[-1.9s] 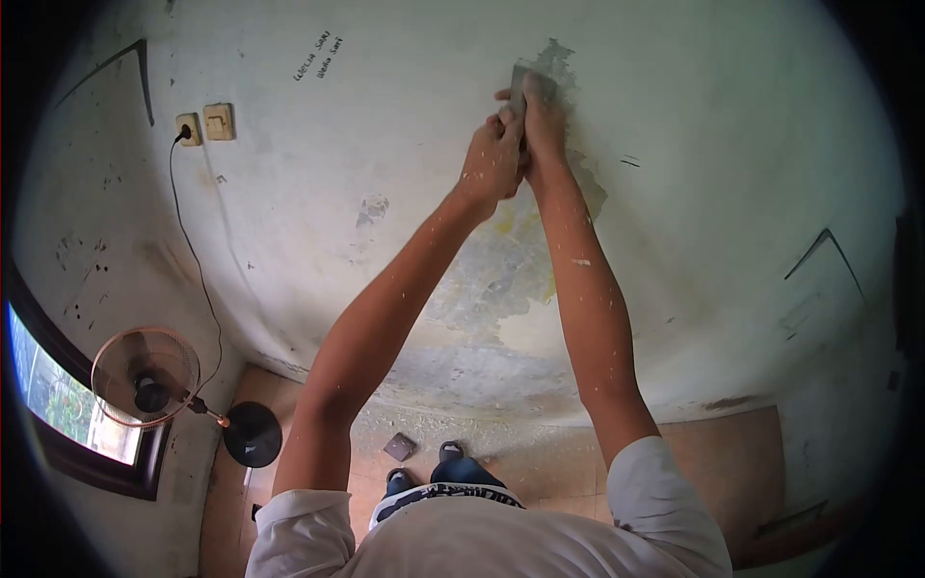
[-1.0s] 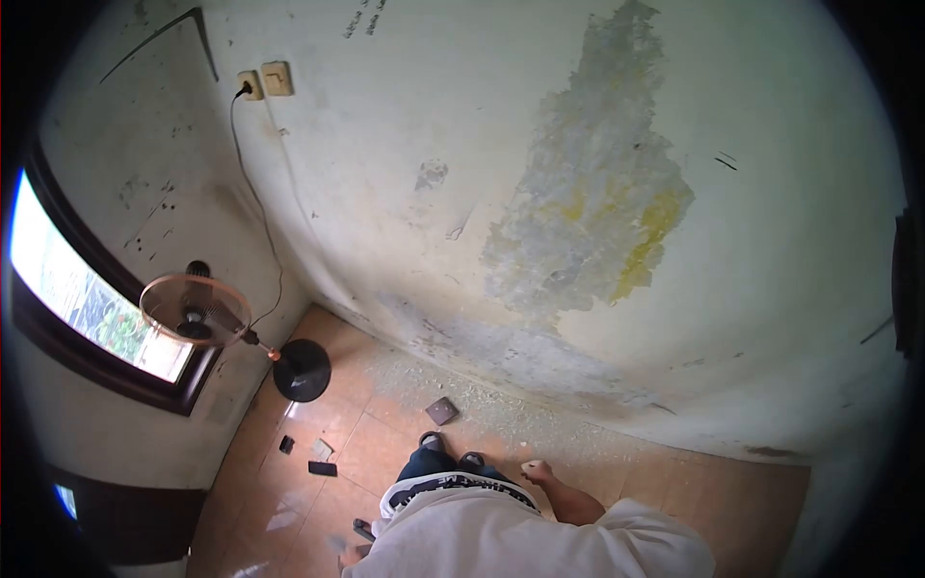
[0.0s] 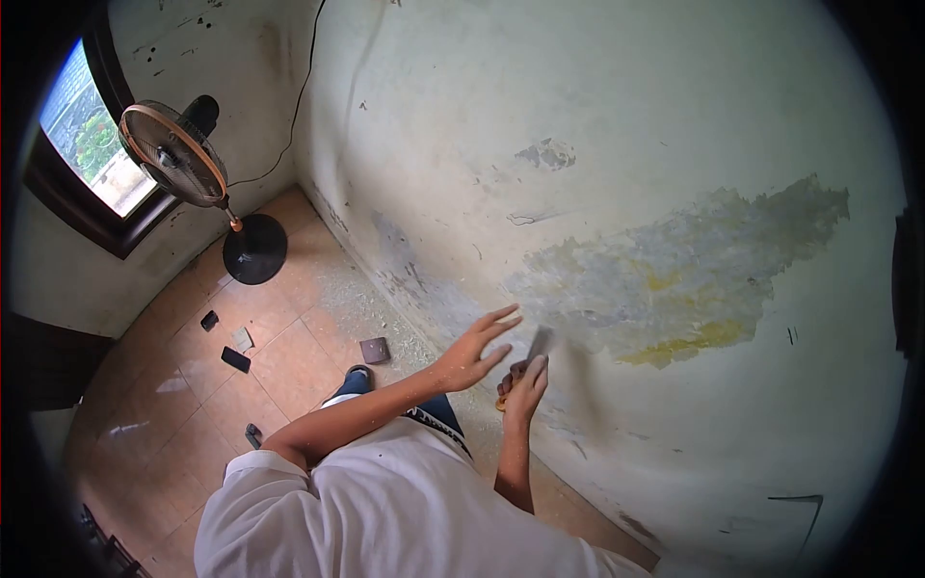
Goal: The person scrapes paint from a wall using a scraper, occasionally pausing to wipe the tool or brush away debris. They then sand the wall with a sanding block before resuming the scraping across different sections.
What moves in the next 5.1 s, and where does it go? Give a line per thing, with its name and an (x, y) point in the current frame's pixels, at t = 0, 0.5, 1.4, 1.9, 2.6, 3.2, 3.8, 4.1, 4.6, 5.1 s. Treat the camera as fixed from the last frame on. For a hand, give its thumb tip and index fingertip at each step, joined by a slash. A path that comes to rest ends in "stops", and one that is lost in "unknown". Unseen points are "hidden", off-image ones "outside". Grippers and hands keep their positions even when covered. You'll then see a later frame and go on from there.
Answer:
metal paint scraper: (532, 358) (562, 283) (563, 266) (551, 250) (528, 227) (524, 219) (514, 196) (519, 215) (568, 277) (586, 259)
left hand: (509, 351)/(521, 315) (563, 315)/(561, 270) (565, 301)/(563, 253) (551, 279)/(551, 237) (527, 255)/(529, 221) (517, 240)/(525, 206) (515, 234)/(521, 203) (507, 236)/(519, 209) (563, 307)/(572, 272) (587, 288)/(590, 253)
right hand: (541, 359)/(526, 350) (558, 294)/(552, 275) (560, 275)/(554, 259) (545, 266)/(542, 250) (526, 245)/(522, 230) (519, 234)/(516, 220) (515, 210)/(508, 198) (515, 232)/(514, 217) (566, 299)/(557, 280) (583, 278)/(573, 261)

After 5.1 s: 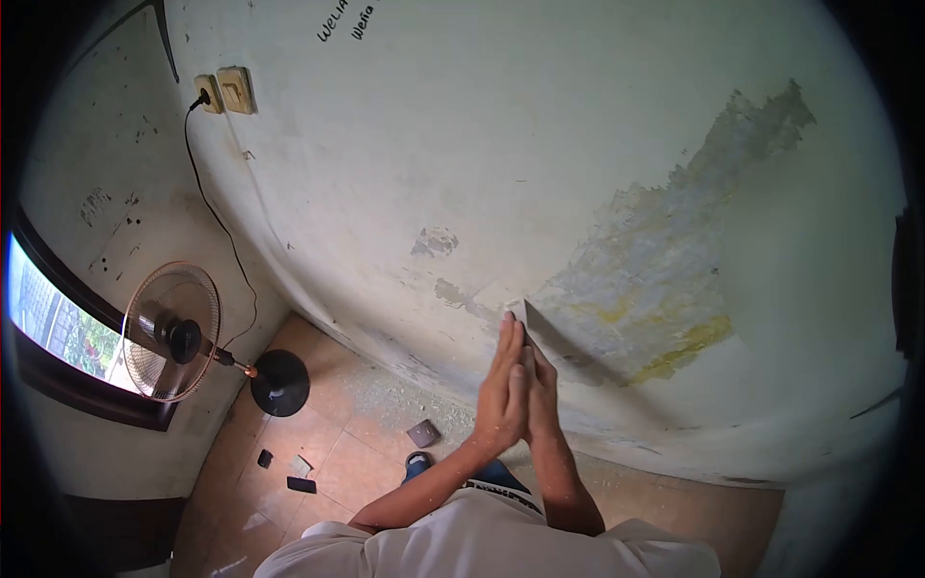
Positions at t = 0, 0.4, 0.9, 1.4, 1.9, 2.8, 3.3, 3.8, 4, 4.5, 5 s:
metal paint scraper: (519, 328) (493, 304) (511, 322) (488, 323) (491, 332) (503, 333) (465, 301) (470, 315) (425, 281) (446, 298) (444, 294)
right hand: (525, 347)/(514, 328) (505, 324)/(492, 308) (517, 344)/(509, 324) (492, 348)/(491, 326) (495, 350)/(492, 333) (507, 352)/(502, 334) (480, 325)/(473, 311) (471, 327)/(467, 307) (434, 304)/(431, 290) (444, 314)/(444, 294) (443, 311)/(438, 290)

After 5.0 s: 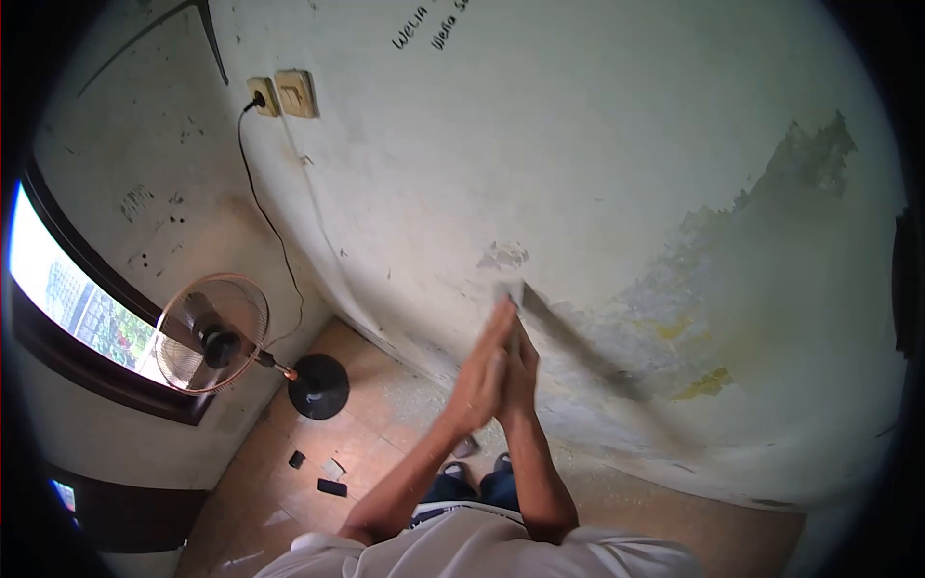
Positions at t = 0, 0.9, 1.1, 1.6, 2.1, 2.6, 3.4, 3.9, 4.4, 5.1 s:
metal paint scraper: (512, 308) (498, 286) (512, 308) (496, 298) (487, 296) (502, 323) (575, 333) (565, 324) (562, 325) (555, 314)
left hand: (503, 349)/(509, 306) (507, 339)/(500, 293) (515, 358)/(510, 313) (489, 337)/(492, 293) (481, 344)/(484, 299) (498, 374)/(507, 332) (585, 389)/(576, 335) (575, 371)/(561, 311) (573, 377)/(558, 319) (575, 372)/(555, 316)
right hand: (510, 325)/(503, 303) (508, 308)/(495, 297) (515, 326)/(505, 311) (497, 317)/(488, 299) (491, 303)/(480, 287) (508, 344)/(506, 327) (581, 367)/(572, 340) (573, 355)/(566, 327) (573, 352)/(561, 332) (562, 344)/(552, 323)

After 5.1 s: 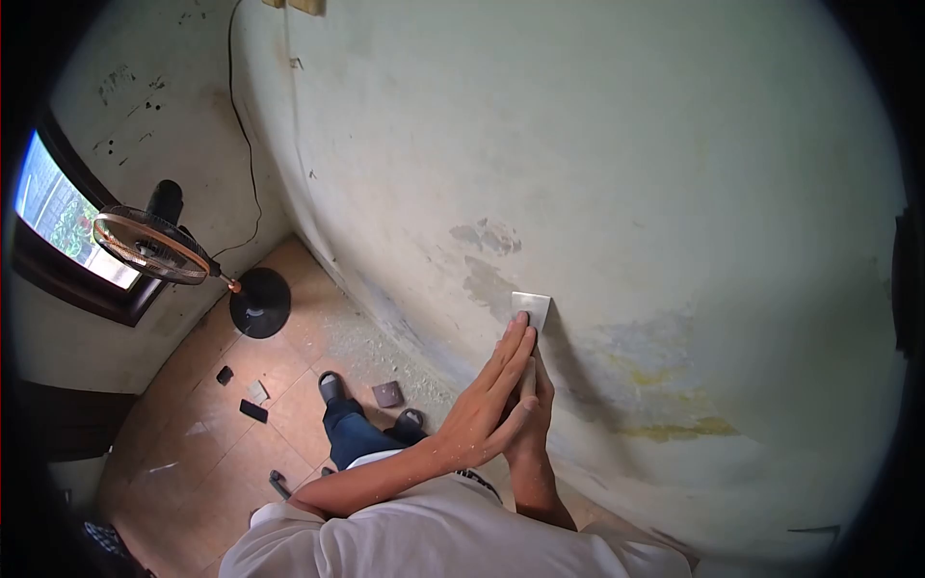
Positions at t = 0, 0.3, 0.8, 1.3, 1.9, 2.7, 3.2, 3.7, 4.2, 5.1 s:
metal paint scraper: (530, 322) (542, 330) (545, 337) (536, 336) (547, 353) (506, 291) (512, 316) (509, 307) (501, 296) (454, 272)
left hand: (535, 398)/(532, 328) (541, 401)/(544, 336) (539, 408)/(548, 340) (528, 382)/(537, 317) (541, 410)/(554, 347) (506, 364)/(513, 294) unknown
right hand: (528, 357)/(522, 326) (543, 359)/(534, 331) (532, 367)/(537, 332) (529, 370)/(511, 343) (540, 377)/(539, 342) (497, 329)/(496, 301) (501, 342)/(503, 306) (490, 340)/(494, 307) (492, 329)/(491, 293) (452, 290)/(440, 256)

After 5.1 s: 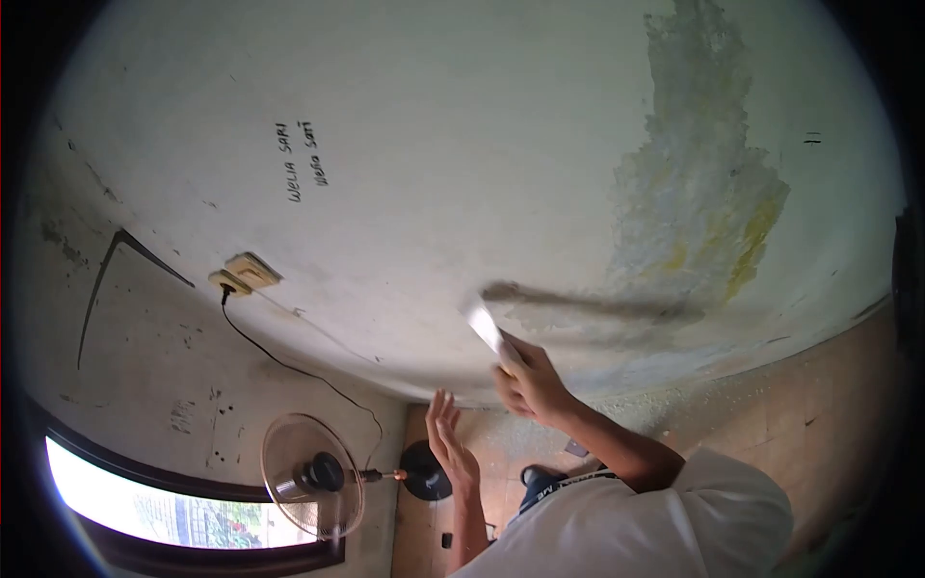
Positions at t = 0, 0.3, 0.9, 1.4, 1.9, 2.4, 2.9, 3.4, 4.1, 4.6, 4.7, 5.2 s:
metal paint scraper: (493, 335) (476, 321) (592, 365) (599, 334) (599, 326) (604, 326) (603, 312) (608, 320) (609, 306) (612, 319) (611, 309) (608, 278)
left hand: (439, 420)/(440, 394) (430, 418)/(436, 397) (574, 410)/(586, 387) (592, 360)/(607, 373) (595, 344)/(608, 359) (600, 346)/(619, 374) (600, 338)/(617, 362) (610, 343)/(622, 362) (608, 331)/(624, 356) (613, 339)/(626, 356) (609, 334)/(625, 355) (608, 317)/(623, 336)
right hand: (499, 346)/(479, 334) (485, 333)/(467, 324) (593, 385)/(588, 382) (596, 337)/(590, 338) (602, 314)/(584, 330) (603, 309)/(589, 330) (603, 300)/(590, 322) (608, 303)/(596, 328) (609, 292)/(598, 315) (611, 301)/(600, 325) (610, 293)/(598, 316) (609, 265)/(592, 290)

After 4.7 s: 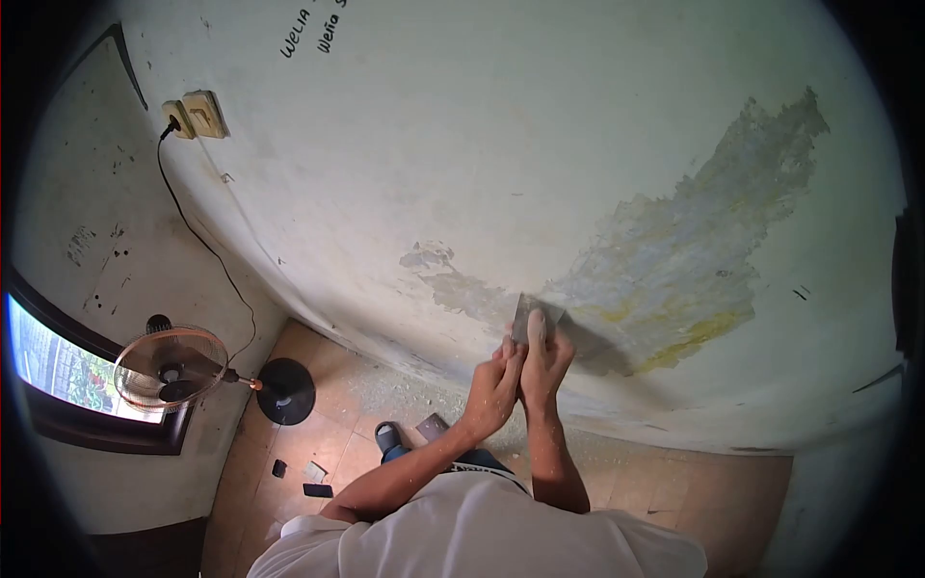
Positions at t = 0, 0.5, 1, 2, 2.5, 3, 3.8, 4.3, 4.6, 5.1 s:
metal paint scraper: (532, 327) (546, 297) (543, 317) (572, 297) (593, 284) (628, 228) (532, 325) (557, 299) (583, 256) (519, 303)
left hand: (518, 349)/(522, 375) (526, 333)/(530, 357) (530, 341)/(530, 361) (551, 333)/(560, 322) (571, 323)/(575, 332) (603, 280)/(597, 298) (516, 351)/(520, 362) (541, 331)/(546, 340) (563, 302)/(566, 319) (503, 329)/(510, 358)
right hand: (540, 311)/(516, 327) (558, 287)/(527, 300) (557, 297)/(531, 317) (588, 278)/(554, 295) (611, 262)/(573, 277) (651, 208)/(606, 221) (543, 309)/(517, 327) (568, 280)/(541, 298) (609, 240)/(559, 259) (531, 293)/(510, 314)

